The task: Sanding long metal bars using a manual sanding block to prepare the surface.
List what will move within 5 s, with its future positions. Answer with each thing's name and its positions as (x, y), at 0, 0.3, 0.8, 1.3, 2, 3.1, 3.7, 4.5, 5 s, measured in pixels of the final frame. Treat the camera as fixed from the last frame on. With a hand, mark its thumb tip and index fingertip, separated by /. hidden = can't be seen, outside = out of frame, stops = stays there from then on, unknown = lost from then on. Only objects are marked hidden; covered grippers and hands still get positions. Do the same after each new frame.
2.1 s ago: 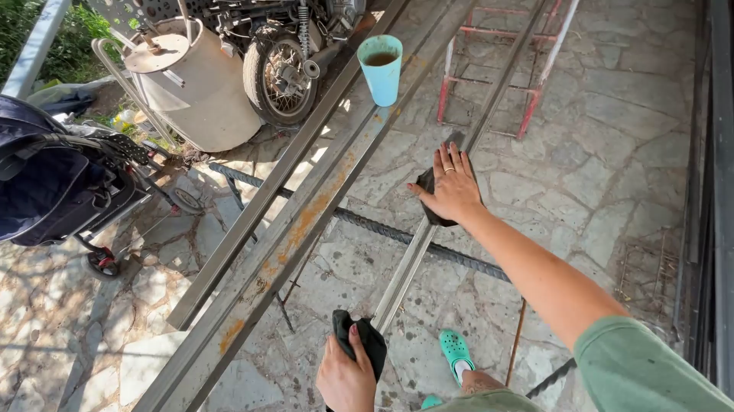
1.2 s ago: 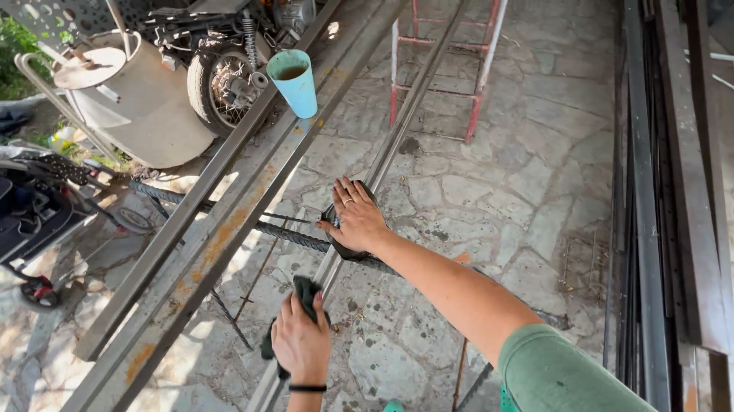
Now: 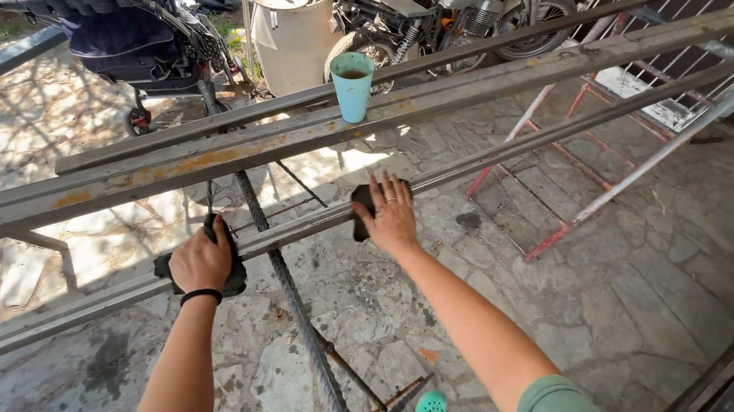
black sandpaper sheet: (374, 207) (389, 186) (431, 173) (414, 184) (427, 173) (423, 176) (349, 216) (378, 202) (412, 189)
dark green rag: (209, 262) (203, 261) (199, 262) (254, 239) (250, 243) stops
left hand: (219, 220)/(214, 251) (214, 221)/(214, 252) (205, 229)/(203, 261) (274, 213)/(270, 233) (261, 220)/(262, 236) (266, 212)/(263, 229) (270, 212)/(267, 229) (271, 211)/(267, 224) (270, 213)/(267, 232)
right hand: (349, 204)/(370, 176) (353, 169)/(370, 156) (398, 147)/(412, 165) (386, 173)/(401, 180) (402, 171)/(394, 156) (399, 168)/(399, 167) (311, 219)/(309, 198) (338, 192)/(347, 173) (388, 188)/(391, 163)

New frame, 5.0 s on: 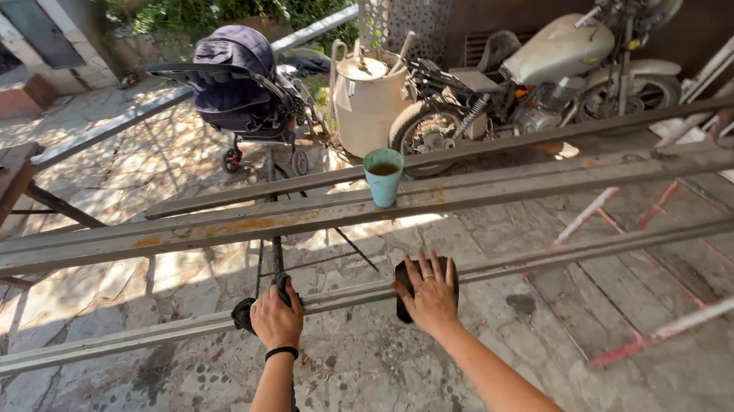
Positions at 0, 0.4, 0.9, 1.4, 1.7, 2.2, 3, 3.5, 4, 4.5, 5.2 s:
black sandpaper sheet: (420, 288) (419, 286) (446, 275) (478, 267) (465, 286) (495, 269) (491, 282) (527, 261) (523, 262) (486, 268) (512, 262)
right hand: (393, 285)/(405, 257) (398, 280)/(402, 257) (420, 265)/(429, 246) (449, 243)/(472, 232) (440, 305)/(450, 263) (469, 293)/(486, 249) (465, 311)/(486, 260) (494, 280)/(524, 241) (491, 264)/(518, 233) (455, 272)/(480, 238) (491, 242)/(513, 233)

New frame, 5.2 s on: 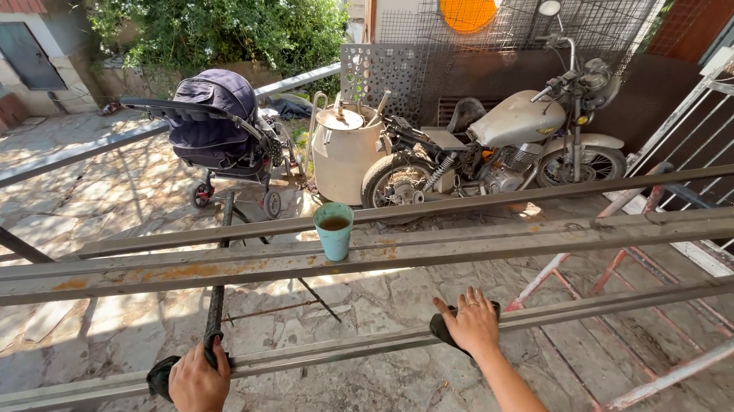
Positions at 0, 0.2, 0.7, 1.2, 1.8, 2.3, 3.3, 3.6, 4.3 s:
black sandpaper sheet: (456, 325) (420, 332) (409, 342) (426, 335) (414, 334) (453, 329) (422, 322) (418, 327) (385, 346)
right hand: (435, 304)/(460, 295) (399, 307)/(418, 292) (388, 322)/(402, 313) (408, 310)/(421, 300) (394, 315)/(404, 299) (433, 308)/(444, 299) (383, 299)/(398, 292) (387, 320)/(405, 301) (339, 361)/(374, 318)

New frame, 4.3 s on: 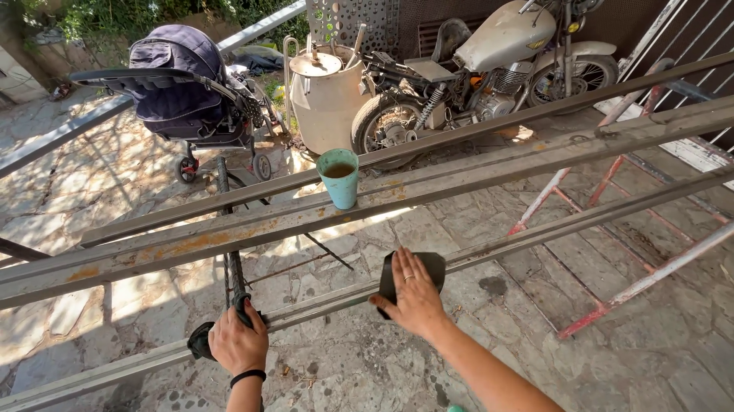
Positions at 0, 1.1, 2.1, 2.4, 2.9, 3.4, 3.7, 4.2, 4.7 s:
black sandpaper sheet: (409, 278) (469, 257) (470, 272) (469, 266) (483, 253) (460, 267) (454, 259) (455, 275) (487, 249)
right hand: (369, 298)/(394, 255) (442, 295)/(469, 245) (453, 304)/(463, 249) (447, 301)/(460, 245) (460, 289)/(477, 236) (434, 304)/(451, 244) (426, 284)/(445, 235) (437, 311)/(448, 251) (461, 281)/(487, 231)

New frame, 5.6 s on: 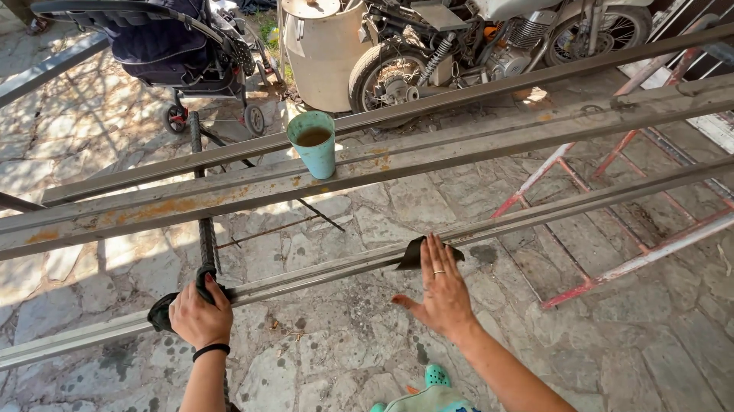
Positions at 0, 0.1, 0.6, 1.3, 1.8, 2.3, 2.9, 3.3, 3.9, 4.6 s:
black sandpaper sheet: (427, 253) (451, 250) (436, 249) (467, 235) (507, 226) (516, 230) (461, 243) (483, 242) (510, 230) (408, 259)
dark green rag: (188, 302) (188, 301) (189, 304) (188, 303) (197, 303) (401, 252) (304, 282) (266, 289) (267, 293) (284, 282)
left hand: (205, 278)/(208, 292) (204, 277)/(207, 291) (205, 278)/(208, 289) (204, 280)/(206, 288) (227, 285)/(217, 281) (447, 258)/(424, 235) (318, 270)/(312, 262) (271, 263)/(270, 283) (282, 261)/(273, 283) (308, 255)/(295, 277)
right hand: (394, 298)/(424, 242) (427, 270)/(465, 226) (391, 285)/(433, 234) (435, 259)/(476, 216) (483, 238)/(517, 203) (498, 237)/(525, 200) (429, 277)/(453, 223) (456, 284)/(476, 227) (479, 258)/(514, 211) (367, 299)/(395, 235)

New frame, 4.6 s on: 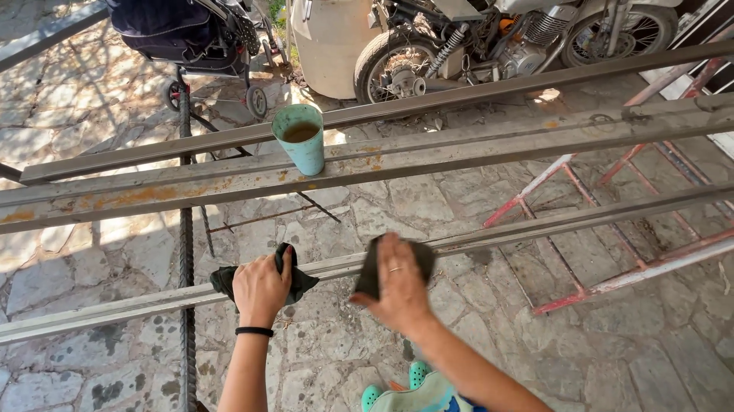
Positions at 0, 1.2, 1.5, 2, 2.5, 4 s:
black sandpaper sheet: (392, 267) (479, 247) (400, 265) (401, 269) (446, 257) (272, 81)
left hand: (291, 253)/(277, 274) (287, 254)/(279, 273) (286, 251)/(276, 276) (285, 263)/(271, 260) (282, 254)/(274, 270) (273, 254)/(272, 266)
right hand: (346, 305)/(381, 241) (440, 264)/(483, 221) (349, 296)/(387, 235) (366, 313)/(386, 243) (404, 300)/(431, 233) (274, 77)/(288, 27)

